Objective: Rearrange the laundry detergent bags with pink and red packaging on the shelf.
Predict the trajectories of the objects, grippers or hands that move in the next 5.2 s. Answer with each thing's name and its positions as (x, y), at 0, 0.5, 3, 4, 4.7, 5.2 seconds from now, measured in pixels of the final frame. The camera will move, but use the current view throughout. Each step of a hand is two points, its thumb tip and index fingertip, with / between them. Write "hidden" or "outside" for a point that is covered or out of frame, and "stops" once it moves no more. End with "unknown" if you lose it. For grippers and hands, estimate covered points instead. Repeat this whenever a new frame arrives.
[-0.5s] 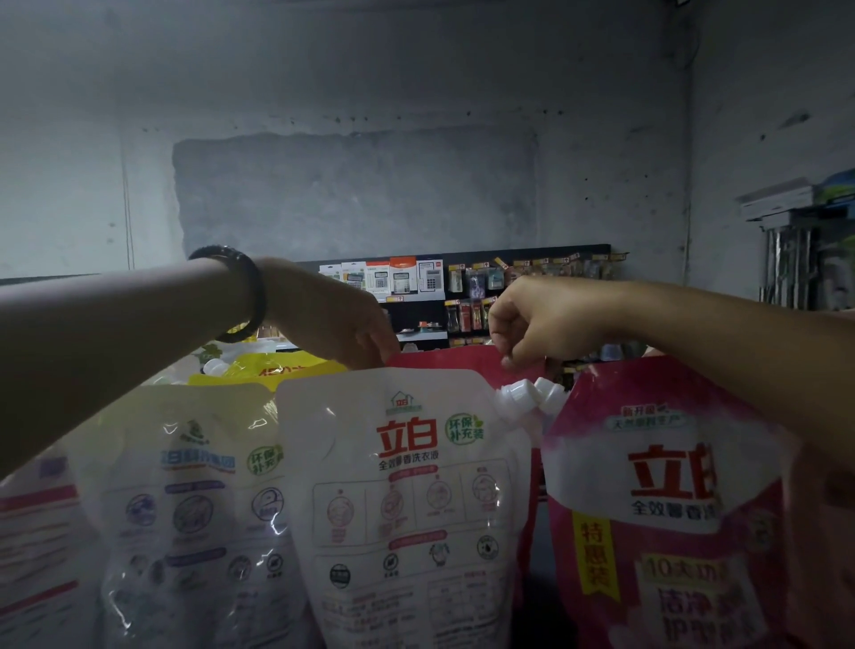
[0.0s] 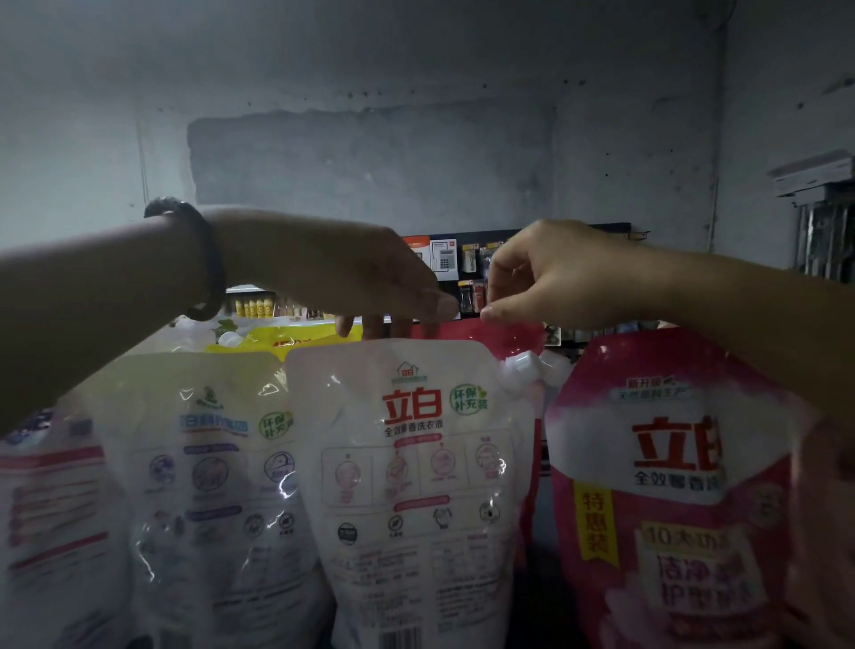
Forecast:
pink Liby detergent pouch: (412, 492) (417, 503) (470, 490) (447, 486) (458, 497) (459, 496)
right hand: (478, 314)/(490, 308) (497, 296)/(526, 307) (463, 291)/(461, 276) (493, 352)/(493, 347) (517, 341)/(520, 342) (516, 357)/(515, 349)

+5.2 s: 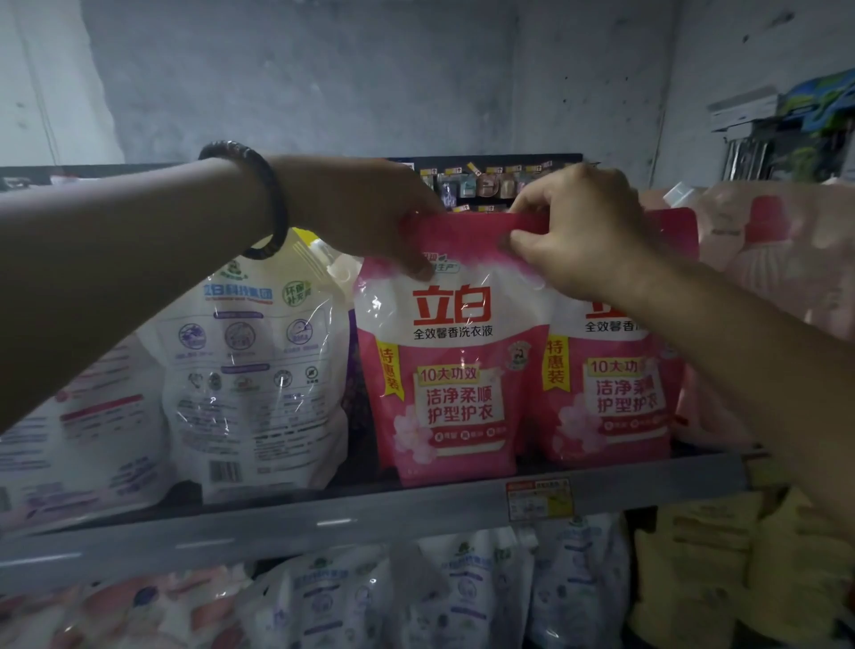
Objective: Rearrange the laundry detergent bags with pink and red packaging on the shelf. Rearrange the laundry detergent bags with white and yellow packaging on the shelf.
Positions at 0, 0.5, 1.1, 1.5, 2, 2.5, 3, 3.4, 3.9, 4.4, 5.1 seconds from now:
white, yellow and purple detergent pouch: (578, 578) (578, 578) (578, 578) (578, 578) (578, 578) (730, 601) (736, 595) (792, 619) (745, 616) (735, 598) (732, 648)
left hand: (431, 277)/(437, 254) (466, 242)/(451, 207) (454, 428)/(448, 402) (502, 591)/(497, 578) (609, 616)/(597, 573) (580, 570)/(539, 495) (574, 553)/(574, 546) (612, 601)/(613, 602) (604, 589)/(612, 627) (635, 603)/(649, 627) (627, 596)/(632, 602)
right hand: (505, 231)/(503, 226) (512, 235)/(526, 206) (544, 438)/(547, 430) (610, 590)/(615, 586) (626, 625)/(627, 614) (638, 635)/(640, 629) (644, 644)/outside (655, 579)/(638, 564) outside/(620, 567) (629, 611)/(605, 597) (682, 635)/(667, 617)

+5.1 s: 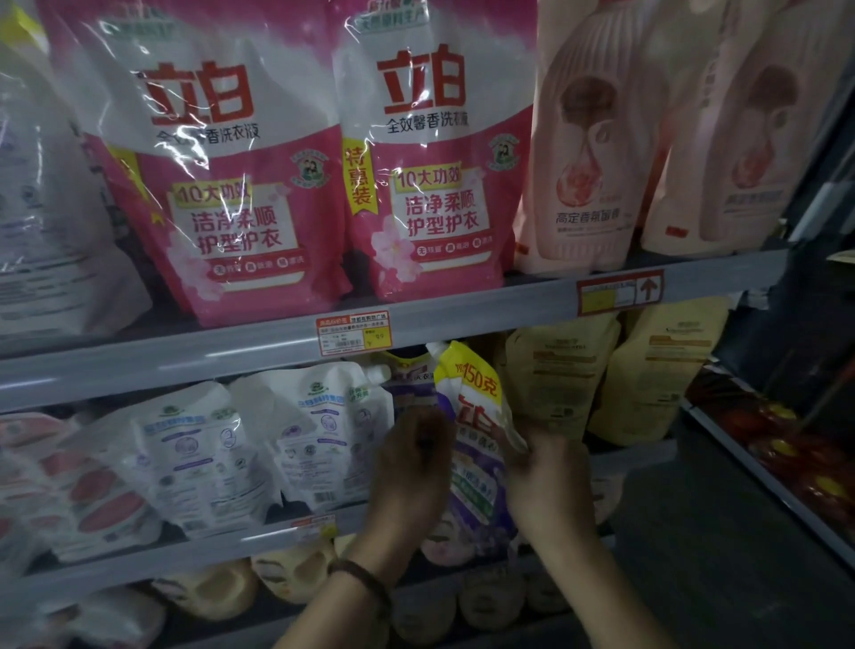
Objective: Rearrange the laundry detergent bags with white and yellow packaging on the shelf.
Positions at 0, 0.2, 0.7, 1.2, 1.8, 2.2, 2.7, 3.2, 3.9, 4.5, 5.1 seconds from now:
white, yellow and purple detergent pouch: (474, 442) (483, 439) (474, 426) (459, 410) (458, 417) (462, 413) stops
white, yellow and purple detergent pouch: (321, 432) (321, 432) (321, 432) (321, 432) (321, 432) (321, 432) (321, 432) (321, 432) (311, 436) (315, 437) (297, 452)
left hand: (448, 415)/(456, 421) (421, 408)/(423, 388) (405, 400)/(415, 393) (397, 397)/(412, 392) (403, 415)/(411, 414) (404, 411)/(409, 411) (371, 437)/(376, 428) (269, 445)/(238, 434) (265, 435)/(265, 424) (275, 450)/(277, 453) (246, 438)/(255, 454)
right hand: (498, 443)/(488, 430) (495, 407)/(491, 422) (504, 392)/(509, 415) (501, 366)/(504, 384) (497, 378)/(509, 409) (505, 377)/(515, 379) (466, 434)/(472, 439) (366, 453)/(377, 434) (315, 461)/(338, 409) (299, 480)/(324, 424) (255, 494)/(311, 413)

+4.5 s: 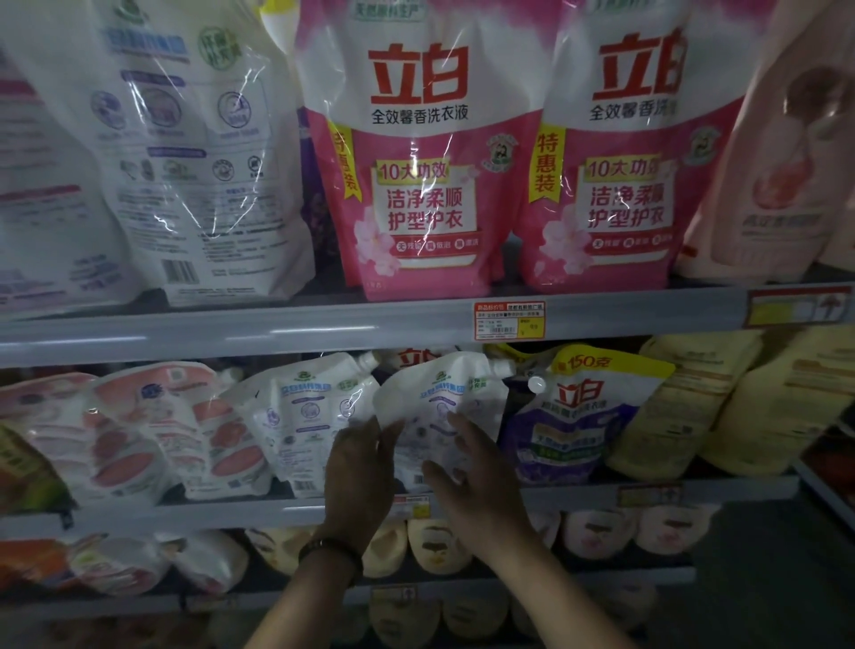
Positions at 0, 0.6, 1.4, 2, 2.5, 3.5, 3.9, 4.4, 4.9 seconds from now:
white, yellow and purple detergent pouch: (438, 419) (434, 430) (435, 424) (449, 451) (454, 446) (440, 430) (443, 425) stops
left hand: (394, 426)/(392, 429) (379, 410)/(391, 426) (443, 464)/(448, 467) (404, 440)/(412, 428) (392, 419)/(382, 429) (383, 418)/(376, 429) (387, 409)/(383, 418) (382, 420)/(374, 411) (363, 440)/(361, 434)
right hand: (426, 457)/(446, 407) (399, 464)/(439, 395) (407, 435)/(412, 452) (467, 416)/(455, 427) (487, 404)/(471, 414) (487, 414)/(497, 425) (495, 402)/(496, 405) (487, 436)/(519, 384) (446, 460)/(449, 438)

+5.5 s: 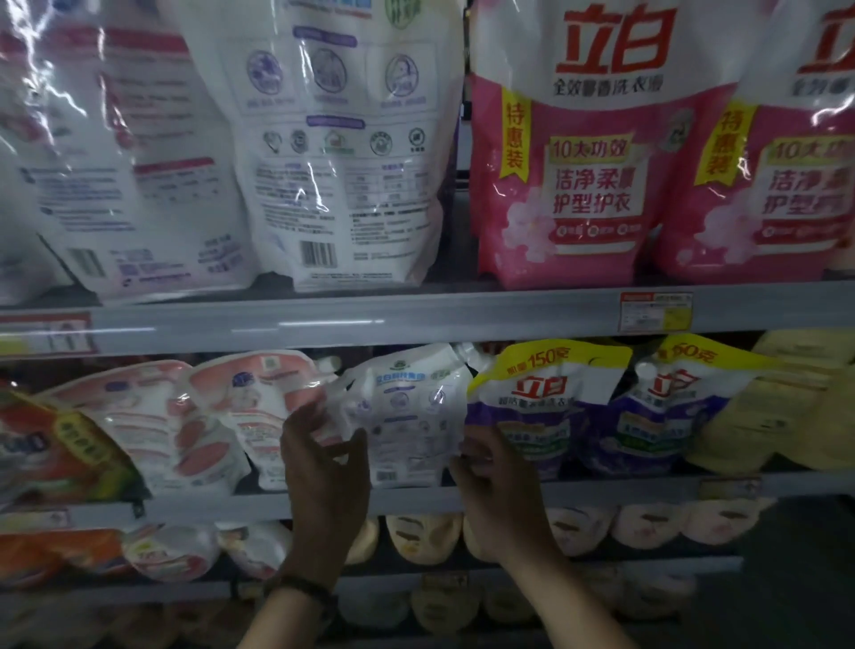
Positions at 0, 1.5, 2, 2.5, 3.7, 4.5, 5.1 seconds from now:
white, yellow and purple detergent pouch: (403, 415) (389, 423) (386, 436) (391, 430) (427, 457) (409, 422) (415, 424)
left hand: (362, 435)/(324, 407) (336, 415)/(345, 409) (339, 434)/(350, 435) (378, 462)/(382, 464) (367, 408)/(371, 422) (336, 399)/(334, 423) (349, 412)/(350, 429)
right hand: (453, 458)/(457, 439) (371, 466)/(404, 396) (335, 463)/(363, 403) (325, 453)/(372, 413) (438, 418)/(434, 409) (455, 406)/(459, 384) (462, 398)/(474, 410)

